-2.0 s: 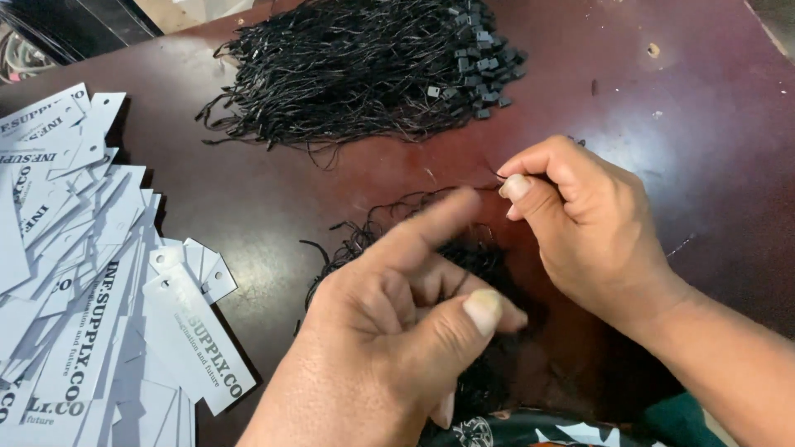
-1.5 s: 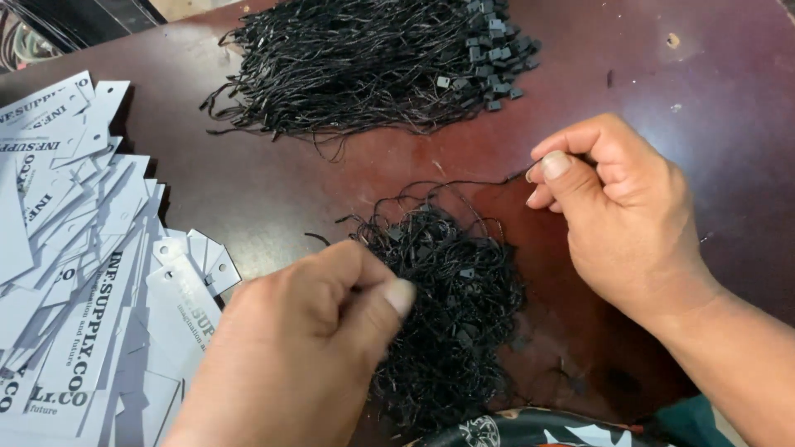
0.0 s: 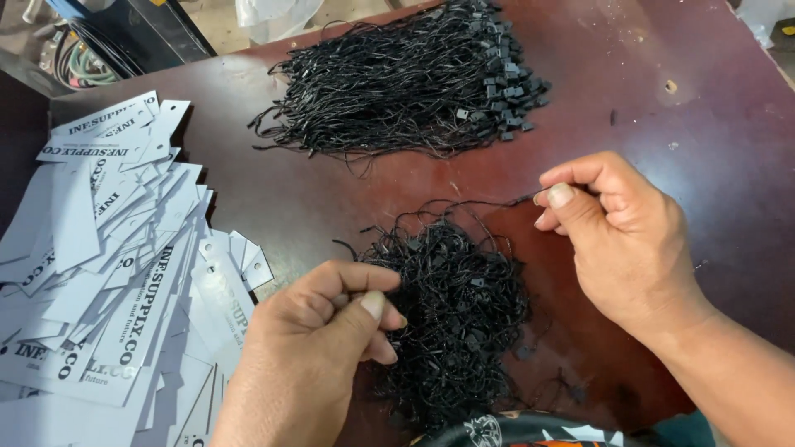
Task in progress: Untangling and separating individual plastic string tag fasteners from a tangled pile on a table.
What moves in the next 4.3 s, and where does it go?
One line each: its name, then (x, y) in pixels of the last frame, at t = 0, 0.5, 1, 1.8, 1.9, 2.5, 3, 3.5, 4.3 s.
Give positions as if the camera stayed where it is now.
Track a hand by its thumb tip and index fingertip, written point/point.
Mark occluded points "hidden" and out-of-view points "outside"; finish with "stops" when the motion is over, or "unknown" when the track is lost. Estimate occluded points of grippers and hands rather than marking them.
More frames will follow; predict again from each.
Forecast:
black string tag fastener: (470, 233) (464, 293) (464, 243) (449, 242) (446, 248) (453, 239) (450, 213) (425, 56) (420, 72)
left hand: (399, 274)/(398, 286) (445, 302)/(457, 287) (358, 232)/(357, 225) (319, 261)/(340, 260) (322, 263)/(333, 262) (328, 262)/(333, 266) (322, 227)/(326, 239) (303, 80)/(289, 129) (308, 101)/(288, 126)
right hand: (531, 201)/(531, 183) (483, 301)/(464, 226) (559, 233)/(550, 262) (586, 222)/(562, 202) (569, 230)/(547, 211) (570, 214)/(576, 206) (581, 168)/(583, 171) (563, 5)/(554, 27) (538, 43)/(542, 43)

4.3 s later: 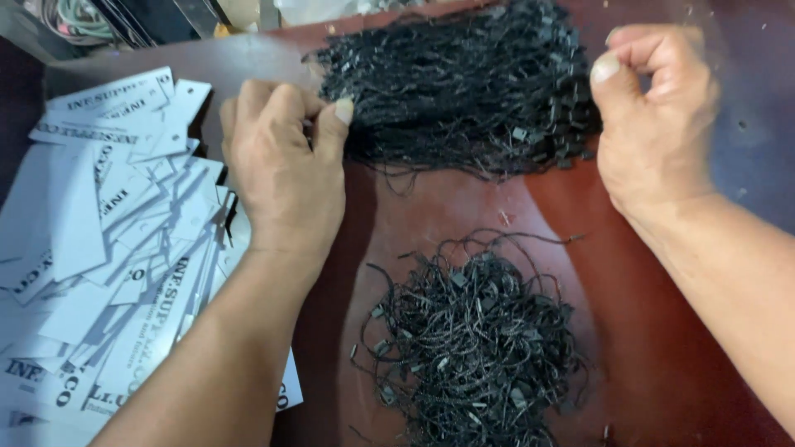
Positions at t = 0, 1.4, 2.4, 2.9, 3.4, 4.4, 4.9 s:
black string tag fastener: hidden hidden (563, 321) (574, 304) (567, 310) (594, 311) (638, 297)
left hand: (343, 104)/(318, 131) (322, 91)/(313, 126) (519, 338)/(502, 327) (514, 336)/(496, 322) (514, 339)/(496, 319) (579, 388)/(532, 282) (573, 352)/(568, 363)
right hand: (605, 65)/(611, 65) (621, 63)/(604, 63) (575, 326)/(574, 320) (618, 299)/(602, 282) (605, 305)/(612, 298) (630, 306)/(624, 298) (715, 259)/(718, 245)

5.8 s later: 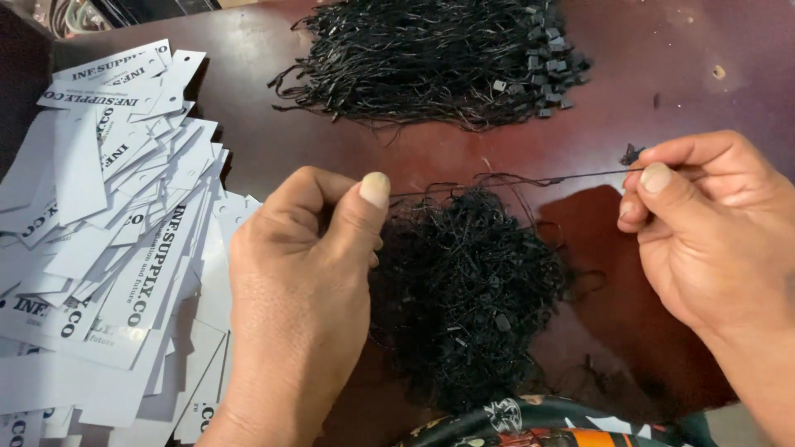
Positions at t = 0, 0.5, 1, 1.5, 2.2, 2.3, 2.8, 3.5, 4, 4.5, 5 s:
black string tag fastener: (512, 183) (494, 200) (489, 209) (490, 210) (488, 213) (488, 215) (477, 203) (456, 50) (442, 40) (450, 36) hidden
left hand: (375, 180)/(370, 232) (361, 210)/(357, 246) (362, 245)/(373, 230) (354, 230)/(359, 257) (353, 235)/(356, 253) (357, 239)/(359, 257) (327, 211)/(334, 246) (312, 61)/(312, 106) (326, 64)/(315, 86) (315, 63)/(312, 75) (518, 285)/(491, 203)
right hand: (640, 174)/(656, 160) (616, 191)/(634, 170) (603, 197)/(616, 182) (627, 184)/(638, 174) (625, 179)/(634, 176) (623, 181)/(633, 179) (615, 173)/(622, 171) (609, 32)/(612, 28) (574, 13)/(572, 11) (593, 7)/outside (591, 240)/(579, 230)

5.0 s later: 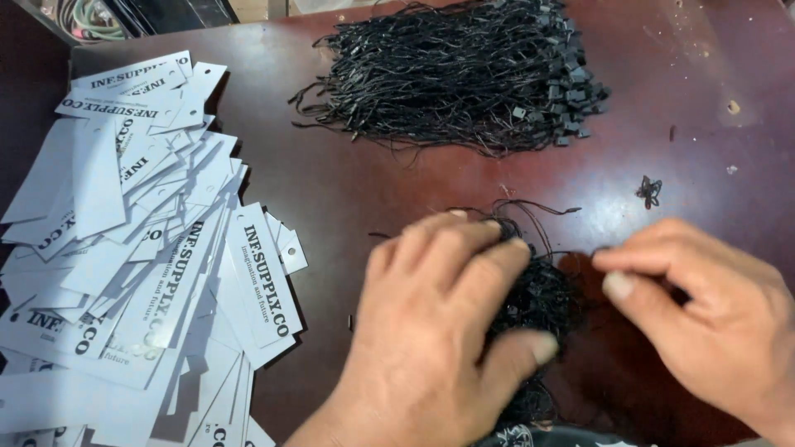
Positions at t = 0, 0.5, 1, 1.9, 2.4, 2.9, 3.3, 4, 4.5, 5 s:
black string tag fastener: hidden hidden hidden (588, 307) (544, 259) (535, 289) (564, 308) (550, 254) (556, 279) (547, 287)
left hand: (541, 326)/(515, 242) (556, 363)/(510, 244) (534, 351)/(512, 255) (529, 306)/(510, 231) (521, 285)/(529, 276) (512, 304)/(516, 306) (533, 306)/(547, 323) (535, 317)/(513, 255) (546, 323)/(544, 290) (544, 312)/(529, 302)
right hand: (608, 275)/(596, 265) (603, 305)/(607, 307) (607, 402)/(598, 382) (620, 310)/(615, 316) (563, 260)/(549, 249) (546, 325)/(535, 262) (552, 305)/(552, 299) (586, 253)/(561, 230) (573, 273)/(564, 264) (571, 290)/(555, 277)

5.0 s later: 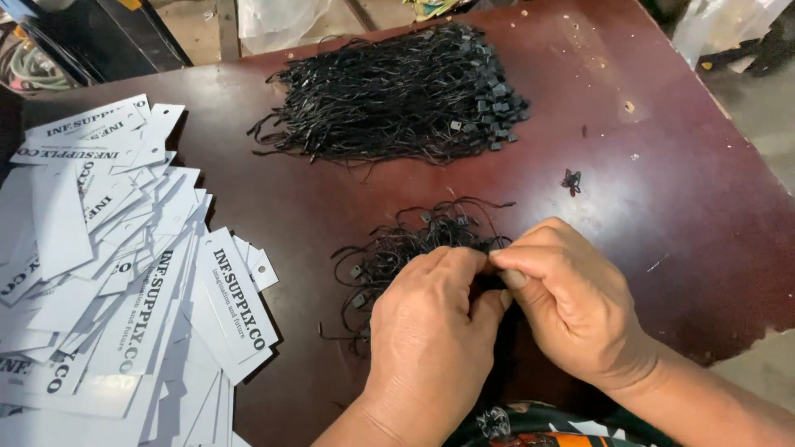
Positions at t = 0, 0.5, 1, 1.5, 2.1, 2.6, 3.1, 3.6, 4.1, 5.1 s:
black string tag fastener: (494, 268) (498, 259) (498, 260) (494, 262) (521, 301) (495, 265) (497, 260) (497, 255) (502, 257) (503, 263)
left hand: (497, 292)/(484, 285) (478, 283)/(470, 294) (447, 306)/(450, 302) (439, 306)/(435, 325) (509, 306)/(494, 312) (477, 303)/(477, 308) (453, 281)/(451, 305) (451, 282)/(460, 306) (458, 297)/(466, 300) (453, 313)/(460, 299)
right hand: (512, 266)/(498, 256) (518, 247)/(506, 234) (548, 220)/(539, 215) (555, 219)/(538, 199) (504, 310)/(478, 267) (527, 248)/(517, 257) (549, 229)/(534, 235) (551, 223)/(534, 211) (554, 209)/(548, 209) (562, 208)/(552, 209)

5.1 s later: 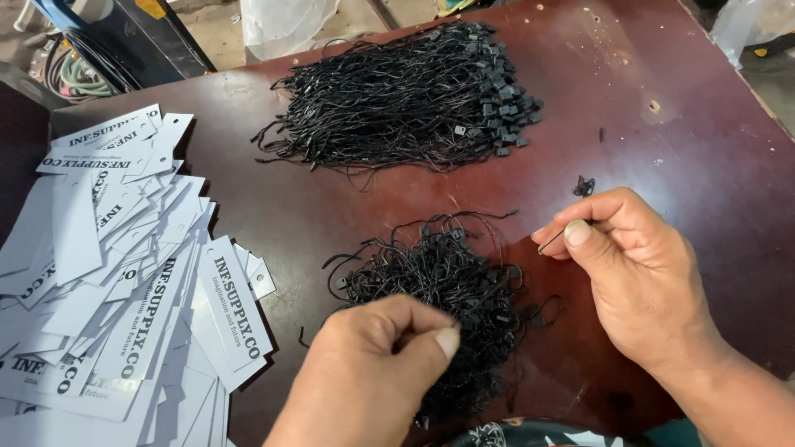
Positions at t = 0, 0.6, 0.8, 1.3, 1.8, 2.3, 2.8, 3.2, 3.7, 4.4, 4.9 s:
black string tag fastener: (504, 281) (483, 270) (475, 267) (470, 250) (448, 245) (463, 292) (446, 270) (446, 272) (450, 268) (444, 188) (428, 120)
left hand: (449, 332)/(459, 317) (412, 297)/(425, 309) (399, 284)/(416, 302) (392, 267)/(412, 280) (332, 263)/(349, 236) (347, 356)/(369, 357) (328, 293)/(335, 288) (324, 313)/(341, 310) (335, 308)/(346, 308) (321, 211)/(303, 229) (311, 149)/(309, 155)
right hand: (570, 224)/(560, 223) (559, 234)/(549, 234) (556, 238)/(546, 237) (552, 239)/(542, 240) (563, 231)/(552, 236) (577, 225)/(567, 224) (564, 240)/(565, 228) (569, 227)/(558, 222) (560, 234)/(554, 228) (578, 156)/(575, 160) (544, 88)/(545, 87)

